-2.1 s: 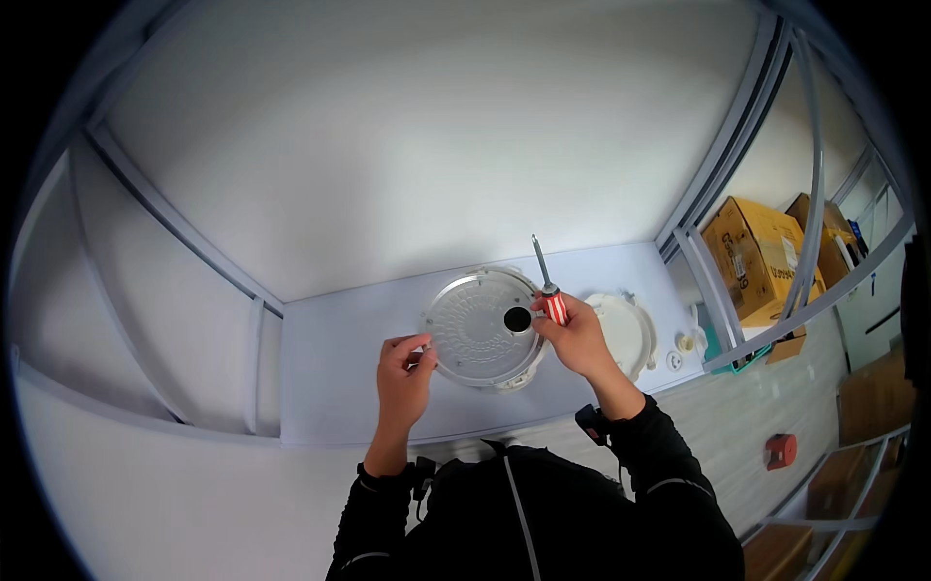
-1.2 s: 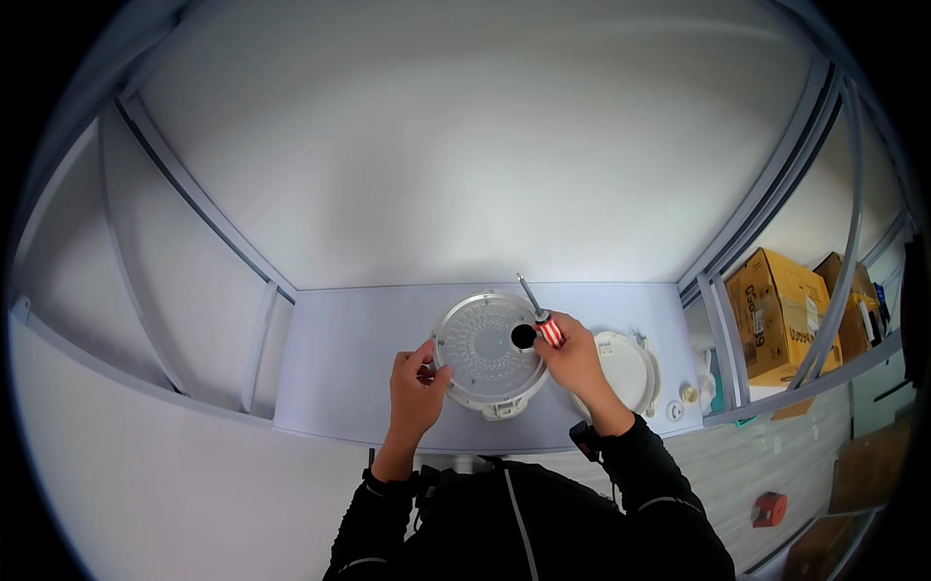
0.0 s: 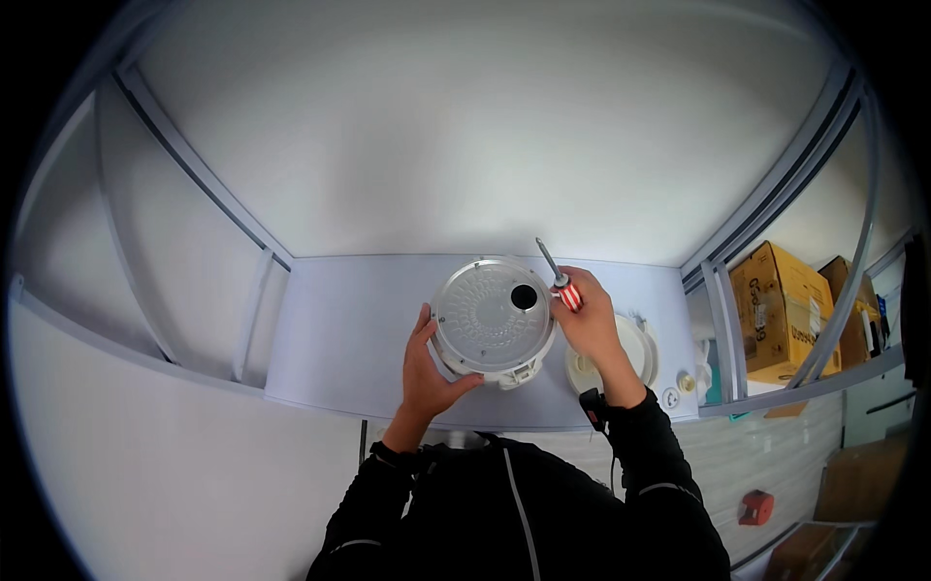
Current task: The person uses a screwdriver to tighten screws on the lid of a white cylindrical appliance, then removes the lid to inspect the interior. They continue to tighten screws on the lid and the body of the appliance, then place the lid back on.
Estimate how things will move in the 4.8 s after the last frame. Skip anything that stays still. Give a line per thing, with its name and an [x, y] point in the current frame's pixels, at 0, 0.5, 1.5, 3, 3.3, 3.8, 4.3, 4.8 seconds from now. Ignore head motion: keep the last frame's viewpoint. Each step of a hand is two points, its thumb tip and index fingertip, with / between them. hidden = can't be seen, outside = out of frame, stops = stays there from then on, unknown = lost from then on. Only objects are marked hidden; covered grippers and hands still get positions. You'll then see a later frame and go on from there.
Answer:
stars-and-stripes screwdriver: [564, 286] [533, 364] [548, 337] [550, 309] [545, 312] [544, 315] [545, 318] [577, 329]
left hand: [482, 376]/[433, 322] [498, 381]/[436, 330] [489, 338]/[489, 335] [491, 358]/[496, 356] [493, 359]/[497, 357] [493, 358]/[496, 356] [491, 359]/[498, 349] [490, 358]/[494, 349]
right hand: [553, 300]/[554, 282] [534, 372]/[533, 355] [541, 337]/[543, 326] [560, 340]/[574, 321] [556, 342]/[568, 326] [555, 344]/[568, 330] [558, 346]/[570, 333] [591, 348]/[625, 316]

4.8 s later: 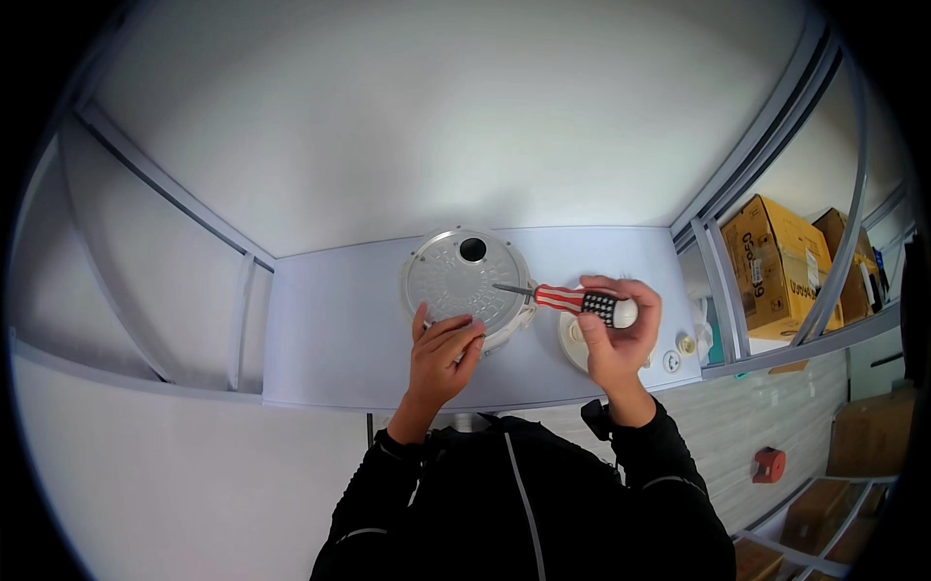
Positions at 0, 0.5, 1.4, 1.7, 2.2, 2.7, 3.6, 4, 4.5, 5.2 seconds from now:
stars-and-stripes screwdriver: [561, 299] [521, 319] [515, 314] [510, 314] [496, 311] [490, 306] [494, 302] [493, 309] [483, 304] [485, 318]
right hand: [578, 318]/[611, 281] [521, 333]/[541, 278] [513, 327]/[531, 269] [510, 328]/[525, 267] [499, 322]/[495, 260] [469, 331]/[489, 268] [481, 318]/[481, 253] [470, 334]/[468, 269] [481, 317]/[468, 260] [484, 329]/[473, 283]

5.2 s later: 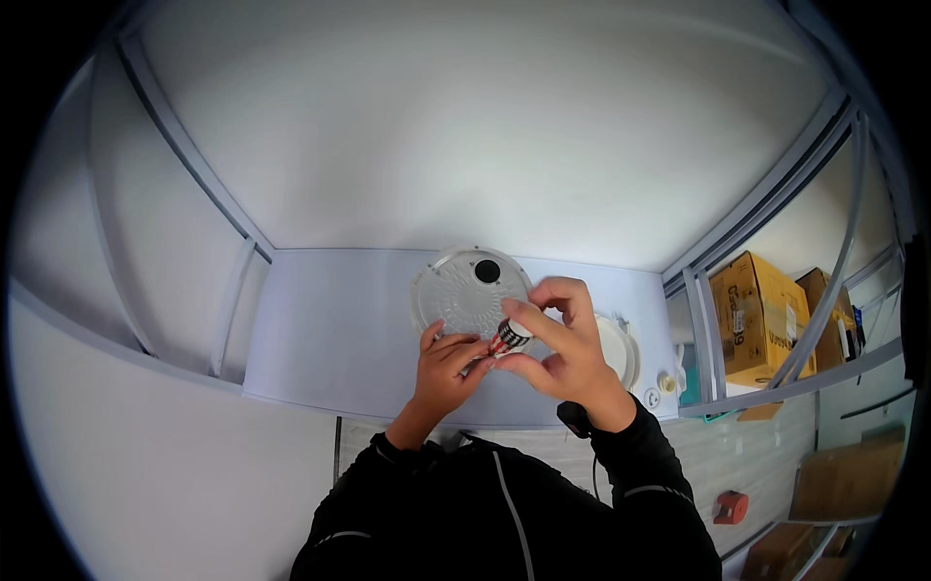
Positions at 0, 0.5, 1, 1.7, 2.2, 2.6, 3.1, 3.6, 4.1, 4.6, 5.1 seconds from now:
left hand: [489, 358]/[488, 347] [488, 357]/[488, 346] [487, 364]/[485, 340] [444, 338]/[439, 333] [444, 328]/[441, 322] [444, 335]/[447, 319] [453, 344]/[453, 328] [452, 338]/[452, 326] [449, 339]/[447, 325] [448, 345]/[449, 327] [440, 353]/[443, 326]
right hand: [505, 346]/[504, 301] [500, 352]/[510, 291] [498, 351]/[509, 279] [486, 353]/[510, 292] [511, 353]/[579, 316] [506, 367]/[585, 332] [512, 364]/[592, 326] [517, 350]/[595, 299] [504, 344]/[567, 291] [497, 351]/[556, 299] [506, 349]/[565, 301]

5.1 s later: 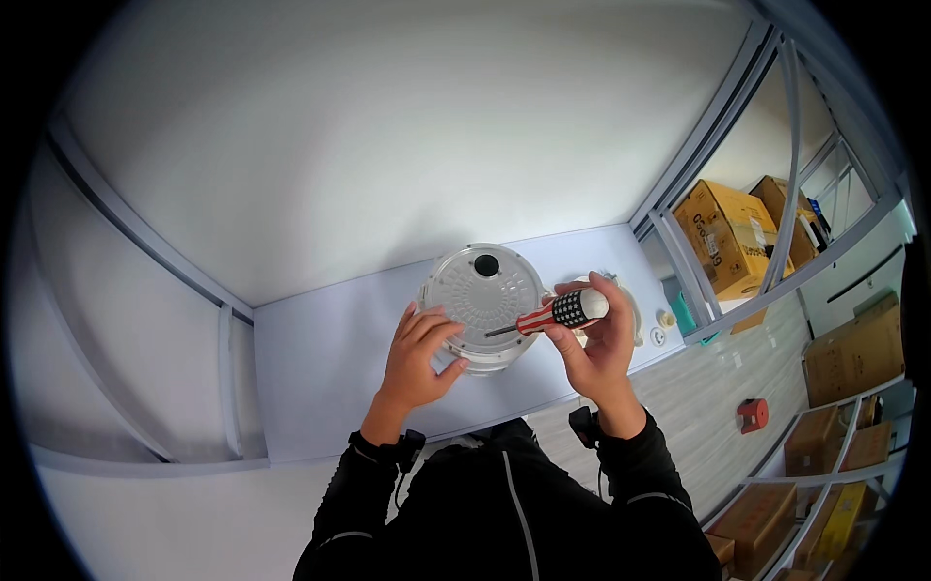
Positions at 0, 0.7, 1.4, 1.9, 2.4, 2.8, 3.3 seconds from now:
stars-and-stripes screwdriver: [545, 317] [544, 331] [537, 339] [533, 341] [527, 329] [525, 340] [528, 337]
left hand: [465, 358]/[460, 331] [501, 363]/[495, 354] [502, 364]/[495, 353] [502, 363]/[496, 354] [497, 362]/[494, 355] [483, 388]/[491, 354] [488, 370]/[489, 356]
right hand: [543, 332]/[586, 272] [539, 348]/[563, 288] [530, 362]/[551, 300] [527, 365]/[544, 309] [527, 349]/[526, 286] [533, 354]/[532, 315] [509, 356]/[541, 312]

